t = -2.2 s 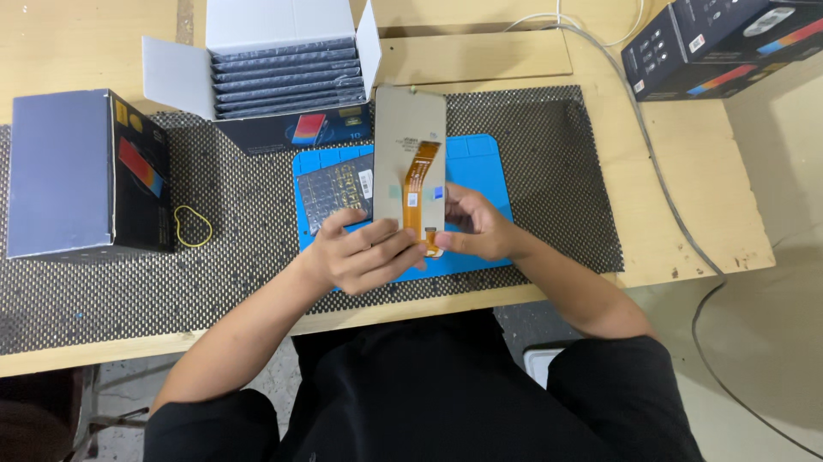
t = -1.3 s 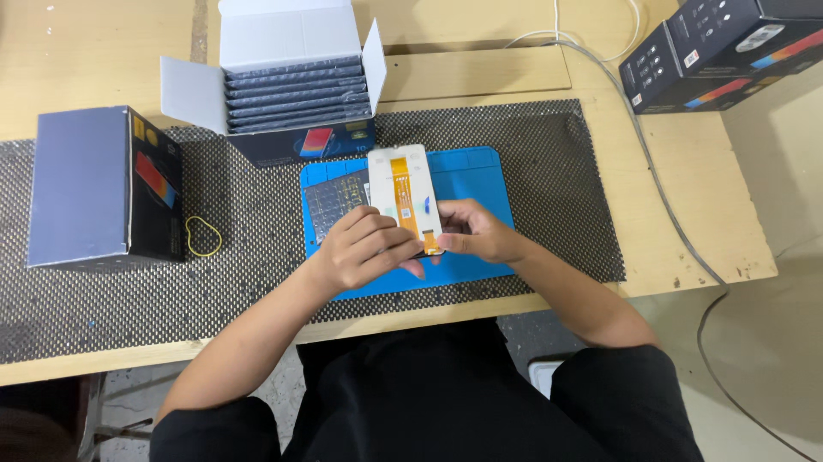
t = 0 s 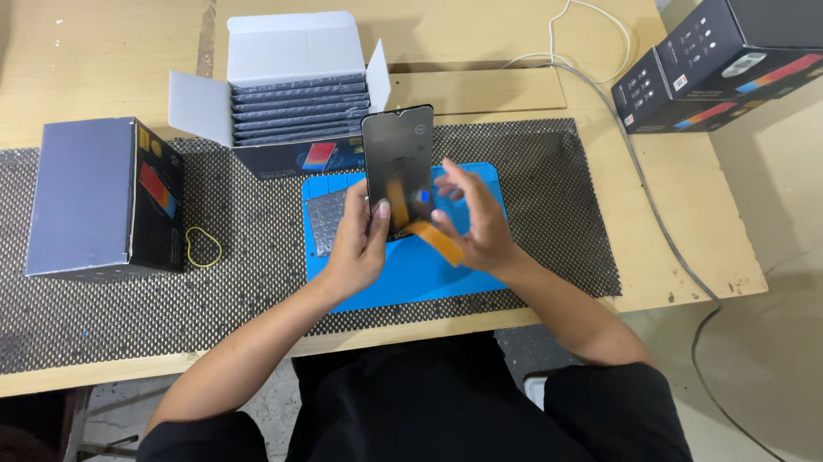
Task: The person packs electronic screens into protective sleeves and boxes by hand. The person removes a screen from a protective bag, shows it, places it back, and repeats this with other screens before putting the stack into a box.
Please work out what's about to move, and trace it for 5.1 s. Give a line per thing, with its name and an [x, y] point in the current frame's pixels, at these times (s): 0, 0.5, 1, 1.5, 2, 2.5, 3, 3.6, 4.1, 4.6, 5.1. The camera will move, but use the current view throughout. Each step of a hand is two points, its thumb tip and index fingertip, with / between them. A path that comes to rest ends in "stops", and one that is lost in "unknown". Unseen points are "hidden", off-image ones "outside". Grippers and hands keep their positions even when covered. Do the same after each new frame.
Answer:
phone screen with orange flex cable: [399, 172] [406, 178] [407, 187] [389, 178] [413, 188] [426, 192] [424, 197] [420, 200] [405, 192] [408, 197] [422, 196]
left hand: [383, 204]/[392, 173] [398, 213]/[402, 177] [402, 223]/[398, 184] [385, 206]/[386, 176] [398, 220]/[408, 192] [401, 231]/[419, 196] [405, 226]/[414, 198] [414, 229]/[412, 203] [418, 215]/[400, 187] [411, 218]/[408, 197] [413, 222]/[390, 177]
right hand: [435, 210]/[445, 163] [429, 206]/[425, 200] [420, 233]/[414, 225] [425, 236]/[421, 173] [421, 213]/[420, 204] [425, 209]/[433, 217] [425, 216]/[433, 220] [427, 223]/[422, 216] [428, 220]/[416, 219] [425, 224]/[409, 215] [444, 206]/[443, 180]

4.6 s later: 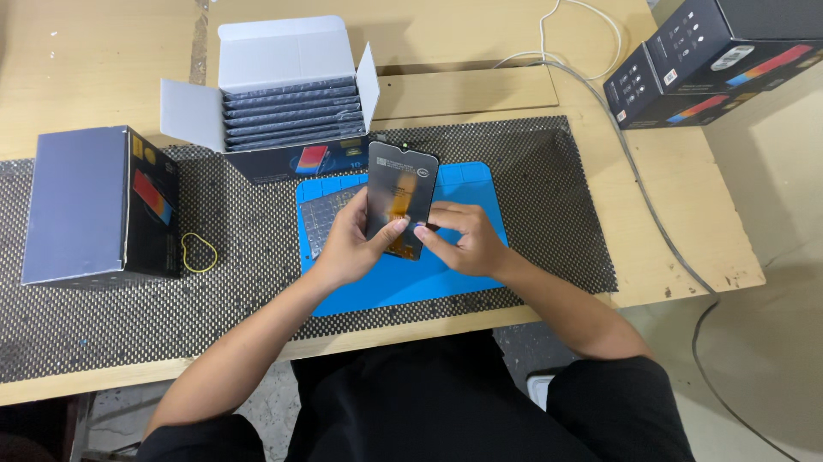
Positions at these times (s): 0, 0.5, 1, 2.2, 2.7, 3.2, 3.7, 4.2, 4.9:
phone screen with orange flex cable: [400, 199] [414, 197] [418, 182] [385, 166] [375, 157] [370, 161] [368, 163] [369, 149] [400, 210]
left hand: [404, 219]/[401, 199] [406, 223]/[381, 179] [388, 207]/[401, 193] [376, 197]/[369, 152] [370, 180]/[357, 156] [360, 194]/[343, 163] [350, 200]/[324, 138] [353, 188]/[346, 149] [352, 179]/[379, 180]
right hand: [418, 225]/[402, 217] [436, 206]/[434, 181] [450, 197]/[458, 164] [452, 166]/[463, 164] [429, 219]/[432, 222] [458, 209]/[462, 206] [433, 235]/[439, 229] [461, 183]/[467, 185] [476, 169]/[478, 175]

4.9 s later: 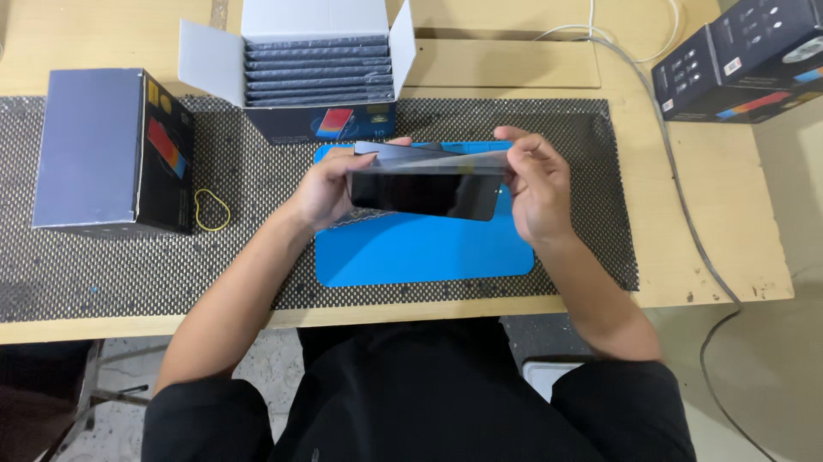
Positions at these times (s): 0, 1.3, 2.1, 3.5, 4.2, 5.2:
phone screen with orange flex cable: [427, 187] [429, 149] [445, 145] [422, 225] [493, 173] [504, 250]
dark bubble-wrap sleeve: [360, 217] [360, 217] [360, 217] [360, 217] [403, 178] [420, 219]
left hand: [379, 149]/[407, 153] [377, 140]/[402, 167] [389, 166]/[412, 136] [420, 192]/[418, 185] [409, 176]/[412, 149] [407, 174]/[455, 184]
right hand: [512, 151]/[513, 158] [517, 137]/[520, 142] [431, 212]/[414, 185] [440, 206]/[435, 200] [529, 144]/[525, 123] [494, 224]/[458, 194]

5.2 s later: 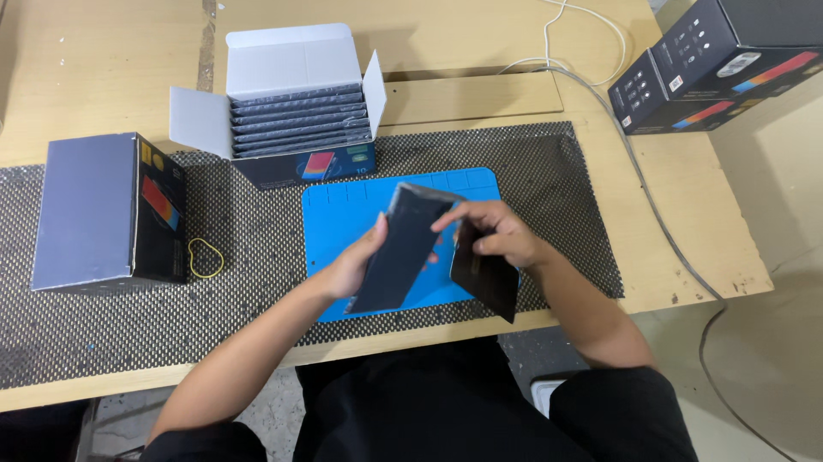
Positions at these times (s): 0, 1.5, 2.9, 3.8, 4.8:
phone screen with orange flex cable: [486, 271] [435, 194] hidden hidden hidden
dark bubble-wrap sleeve: [403, 249] [404, 239] [388, 268] [373, 270] [290, 117]
left hand: [386, 209]/[433, 213] [399, 226]/[433, 209] [399, 214]/[402, 213] [385, 204]/[390, 217] [260, 123]/[272, 105]
right hand: [473, 247]/[438, 222] [453, 206]/[458, 174] [436, 218]/[421, 195] [420, 231]/[420, 254] [440, 204]/[416, 217]

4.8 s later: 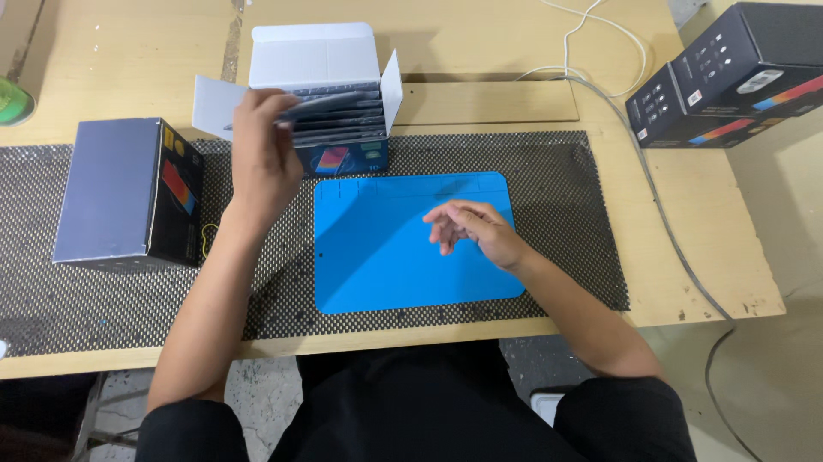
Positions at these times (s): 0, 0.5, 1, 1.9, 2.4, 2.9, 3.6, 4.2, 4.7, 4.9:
dark bubble-wrap sleeve: [312, 108] [330, 99] [352, 99] hidden hidden hidden hidden hidden hidden hidden
dark cardboard box with white flaps: [321, 128] [321, 128] [321, 128] [319, 128] [354, 152] [411, 205] stops
left hand: [282, 116]/[294, 98] [313, 103]/[340, 79] [348, 97]/[344, 94] [331, 169]/[315, 144] [359, 182]/[359, 176] [413, 233]/[412, 222] [387, 206]/[383, 204] [386, 203]/[390, 208] [383, 204]/[388, 176] [372, 198]/[383, 173]
right hand: [451, 206]/[426, 217] [449, 208]/[426, 222] [448, 210]/[425, 224] [445, 204]/[425, 215] [468, 209]/[456, 207] [453, 209]/[457, 205] [442, 205]/[453, 205] [448, 207]/[447, 207] [447, 222]/[442, 179] [478, 206]/[473, 166]

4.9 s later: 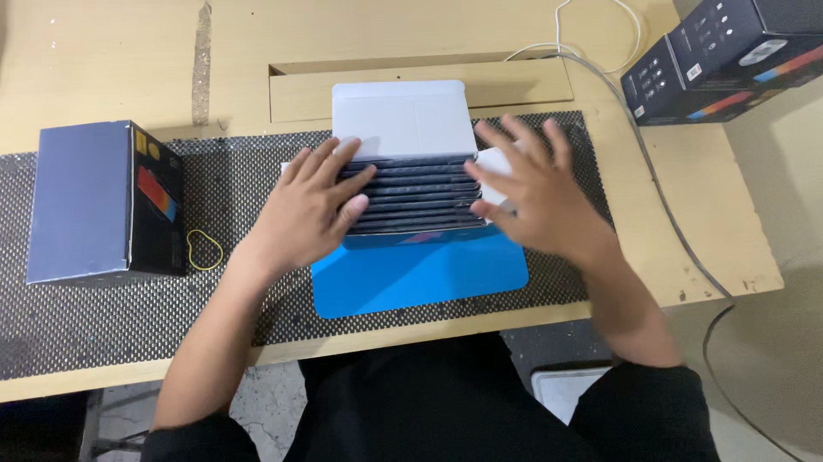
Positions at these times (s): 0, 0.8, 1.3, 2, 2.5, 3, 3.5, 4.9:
dark cardboard box with white flaps: [409, 203] [409, 197] [403, 196] [408, 195] [407, 198] [419, 187] [484, 169] [768, 107]
left hand: [360, 195]/[370, 166] [364, 182]/[360, 140] [348, 248]/[356, 195] [380, 229]/[373, 211] [381, 254]/[380, 186] [378, 233]/[357, 141] [406, 228]/[375, 162] [411, 213]/[406, 209]
right hand: [473, 197]/[465, 154] [459, 165]/[451, 131] [457, 232]/[451, 210] [451, 221]/[450, 216] [437, 228]/[447, 220] [446, 208]/[433, 199] [484, 227]/[477, 203] [691, 135]/[701, 102]

